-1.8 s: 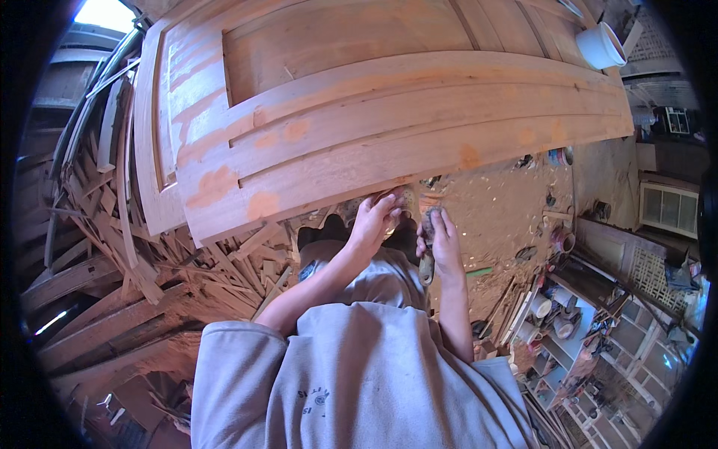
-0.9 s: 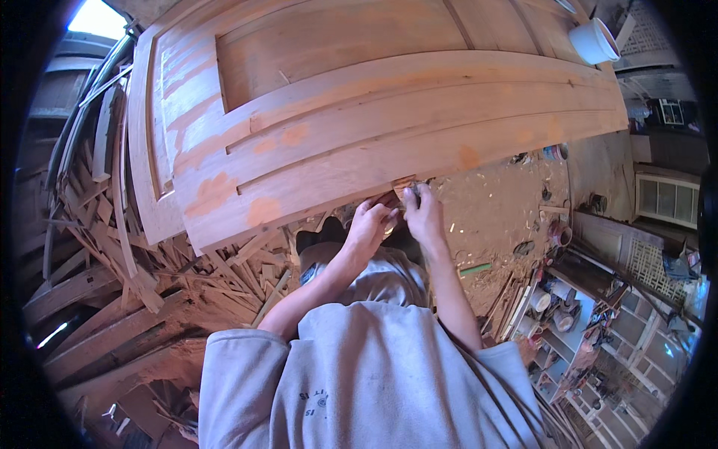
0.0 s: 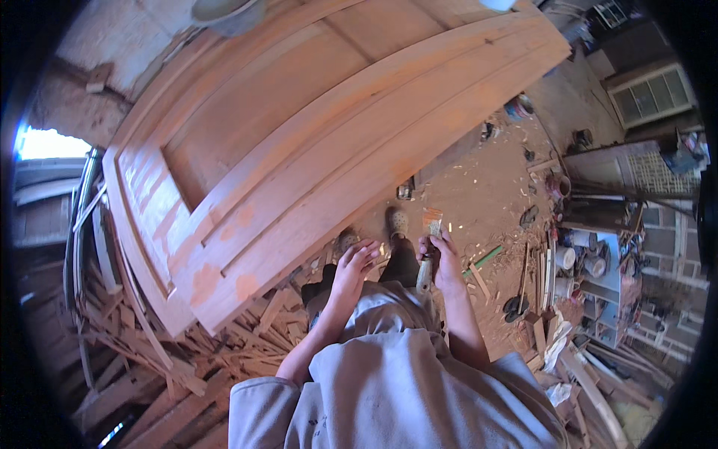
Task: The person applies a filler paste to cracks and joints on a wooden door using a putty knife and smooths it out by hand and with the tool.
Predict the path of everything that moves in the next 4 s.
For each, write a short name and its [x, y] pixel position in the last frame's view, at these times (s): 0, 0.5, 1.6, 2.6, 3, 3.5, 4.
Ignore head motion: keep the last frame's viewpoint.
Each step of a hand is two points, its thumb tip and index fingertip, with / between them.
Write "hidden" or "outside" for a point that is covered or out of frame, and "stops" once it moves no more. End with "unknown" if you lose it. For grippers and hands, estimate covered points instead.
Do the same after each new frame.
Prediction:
putty knife with wooden handle: [430, 248] [482, 231] [528, 151] [447, 62] [453, 65] [492, 139] [497, 200]
left hand: [363, 250]/[369, 241] [413, 166]/[403, 148] [400, 157]/[383, 146] [348, 103]/[333, 102] [355, 104]/[332, 96] [318, 260]/[319, 254] [278, 318]/[277, 313]
right hand: [433, 236]/[430, 224] [493, 222]/[478, 222] [540, 132]/[526, 131] [437, 33]/[426, 41] [444, 36]/[432, 42] [496, 111]/[482, 116] [507, 172]/[489, 176]

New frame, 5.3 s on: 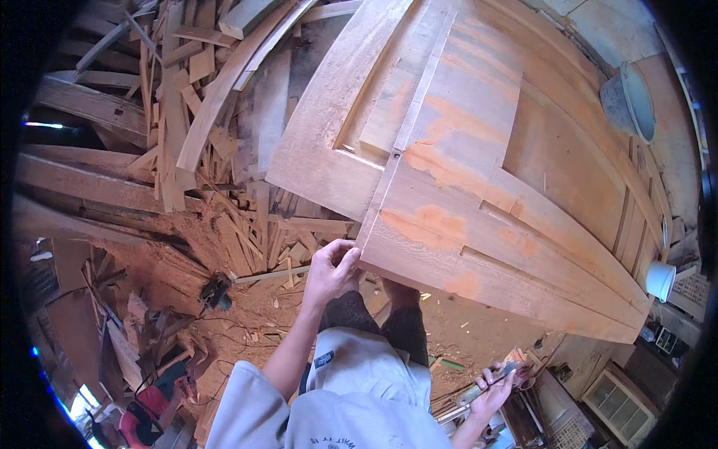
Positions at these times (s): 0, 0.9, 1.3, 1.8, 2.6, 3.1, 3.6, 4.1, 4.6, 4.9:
putty knife with wooden handle: [495, 377] [515, 344] [499, 338] [474, 356] [403, 378] [378, 318] [344, 272] [352, 182] [362, 169] [361, 171]
left hand: [358, 250]/[359, 250] [348, 240]/[348, 231] [360, 243]/[360, 234] [362, 230]/[358, 230] [366, 250]/[360, 252] [348, 198]/[342, 199] [328, 263]/[335, 248] [348, 195]/[371, 168] [355, 182]/[385, 171] [353, 181]/[383, 172]
right hand: [517, 371]/[505, 365] [540, 341]/[535, 333] [529, 333]/[522, 323] [503, 354]/[491, 345] [434, 383]/[420, 370] [409, 316]/[395, 296] [361, 260]/[358, 258] [433, 285]/[446, 278] [443, 271]/[457, 265] [442, 274]/[455, 267]

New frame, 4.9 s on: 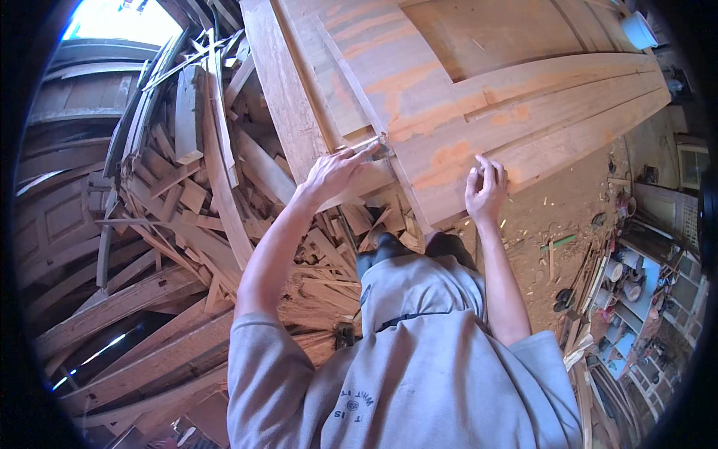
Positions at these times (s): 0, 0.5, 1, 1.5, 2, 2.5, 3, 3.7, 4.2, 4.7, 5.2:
putty knife with wooden handle: [361, 155] [345, 157] [355, 163] [358, 159] [357, 156] [354, 160] [356, 155] [352, 155] [346, 151] [355, 165] [358, 163]
left hand: [363, 166]/[374, 143] [343, 170]/[350, 149] [364, 173]/[358, 144] [365, 171]/[361, 143] [368, 167]/[367, 141] [362, 167]/[357, 142] [358, 167]/[371, 143] [362, 166]/[376, 146] [346, 162]/[352, 147] [364, 177]/[358, 155] [368, 175]/[362, 151]

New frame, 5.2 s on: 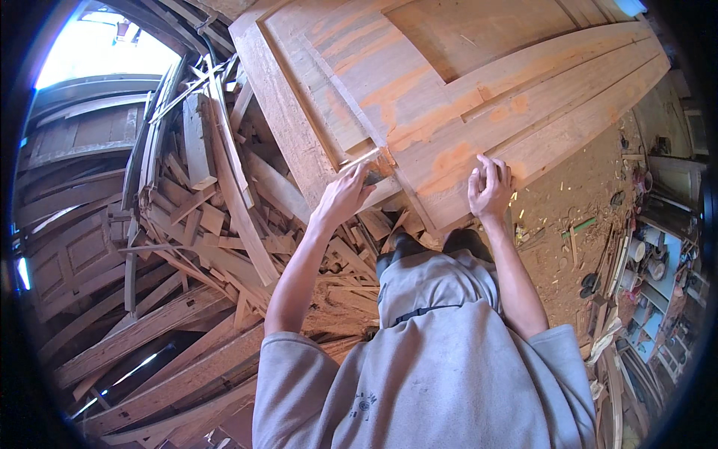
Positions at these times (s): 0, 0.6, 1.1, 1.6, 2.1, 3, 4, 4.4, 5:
putty knife with wooden handle: [363, 176] [361, 173] [355, 175] [355, 170] [347, 169] [358, 169] stops
left hand: [375, 187]/[366, 164] [379, 182]/[375, 158] [371, 181]/[363, 157] [374, 172]/[369, 146] [353, 178]/[349, 153] [365, 178]/[375, 156] [361, 175]/[350, 162] [370, 179]/[358, 162] [376, 175]/[364, 161]

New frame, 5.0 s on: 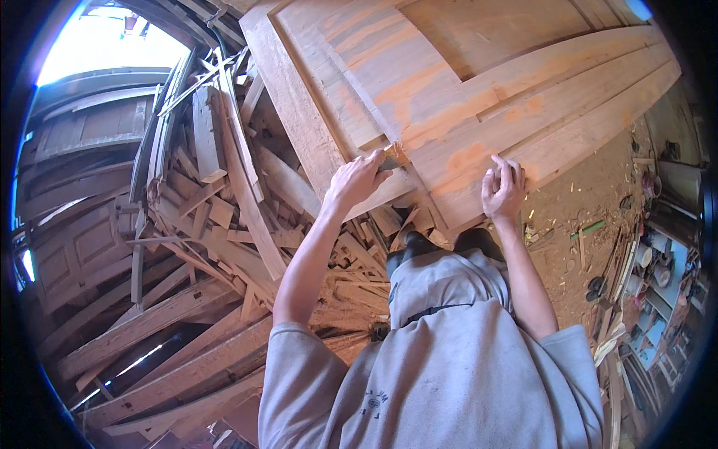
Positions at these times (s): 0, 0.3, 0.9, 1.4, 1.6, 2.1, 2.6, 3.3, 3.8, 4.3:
putty knife with wooden handle: [371, 165] [364, 168] [370, 159] [385, 186] [464, 213] [460, 166] [463, 150] [471, 161] [487, 134] [484, 214]
left hand: [389, 172]/[377, 157] [377, 172]/[365, 156] [387, 164]/[373, 150] [383, 184]/[386, 176] [455, 210]/[461, 203] [433, 214]/[433, 214] [441, 213]/[444, 217] stops
right hand: [492, 171]/[495, 156] [491, 171]/[495, 156] [491, 171]/[495, 157] [482, 175]/[487, 161] [465, 203]/[454, 195] [458, 176]/[441, 156] [460, 162]/[444, 157] [461, 170]/[452, 160] [471, 148]/[463, 142] [473, 222]/[465, 203]

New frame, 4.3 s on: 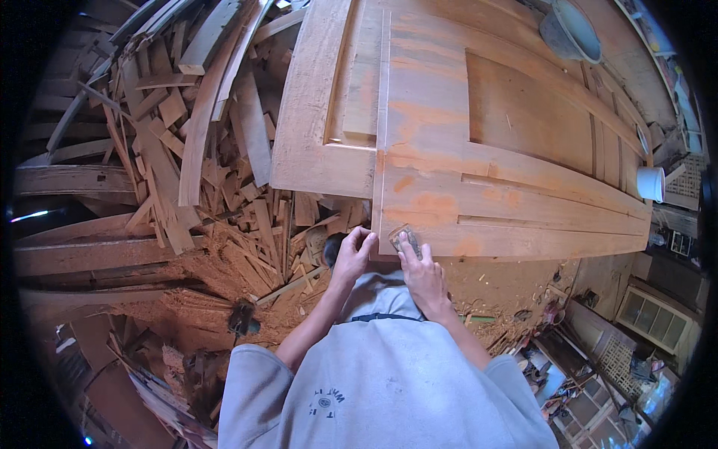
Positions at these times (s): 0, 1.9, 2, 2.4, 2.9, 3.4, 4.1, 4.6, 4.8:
putty knife with wooden handle: [416, 257] [422, 108] [423, 111] [435, 103] [445, 99] [434, 104] [451, 92] [502, 222] [530, 245]
left hand: [375, 233]/[375, 239] [382, 130]/[377, 124] [382, 131]/[377, 126] [383, 134]/[378, 128] [382, 135]/[377, 127] [381, 135]/[377, 128] [378, 135]/[374, 129] [365, 134]/[365, 128] [365, 129]/[364, 125]
right hand: [403, 258]/[406, 238] [415, 106]/[416, 95] [414, 107]/[415, 97] [425, 105]/[424, 102] [435, 99]/[432, 96] [429, 106]/[427, 105] [439, 91]/[436, 92] [521, 207]/[495, 199] [553, 234]/[534, 216]

